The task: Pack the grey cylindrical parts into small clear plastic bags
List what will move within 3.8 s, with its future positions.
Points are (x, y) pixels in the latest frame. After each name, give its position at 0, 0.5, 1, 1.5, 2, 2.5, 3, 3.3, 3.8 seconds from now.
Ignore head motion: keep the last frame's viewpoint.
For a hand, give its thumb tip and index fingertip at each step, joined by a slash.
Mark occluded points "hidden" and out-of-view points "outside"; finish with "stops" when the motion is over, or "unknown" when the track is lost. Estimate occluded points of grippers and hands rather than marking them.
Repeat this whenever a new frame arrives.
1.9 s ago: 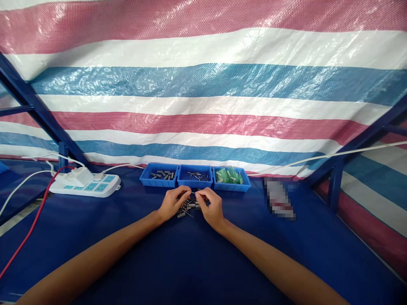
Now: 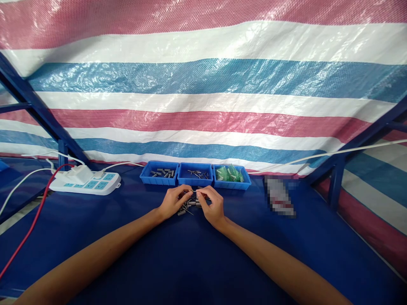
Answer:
small thin metal pin: (195, 191) (195, 191) (194, 191) (193, 192) (194, 191) (194, 191) (194, 191) (205, 179) hidden
right hand: (200, 193)/(195, 193) (200, 194)/(195, 192) (200, 194)/(195, 191) (198, 195)/(193, 193) (200, 194)/(195, 192) (198, 194)/(194, 193) (198, 192)/(195, 196) (208, 178)/(205, 183) (204, 193)/(204, 194)

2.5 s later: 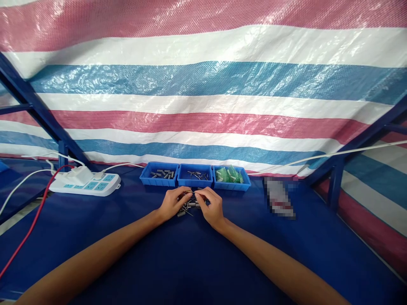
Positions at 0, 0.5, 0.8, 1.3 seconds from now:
small thin metal pin: (193, 192) (193, 192) (205, 180) hidden
right hand: (198, 195)/(194, 194) (197, 193)/(195, 197) (207, 179)/(205, 184) (204, 195)/(204, 195)

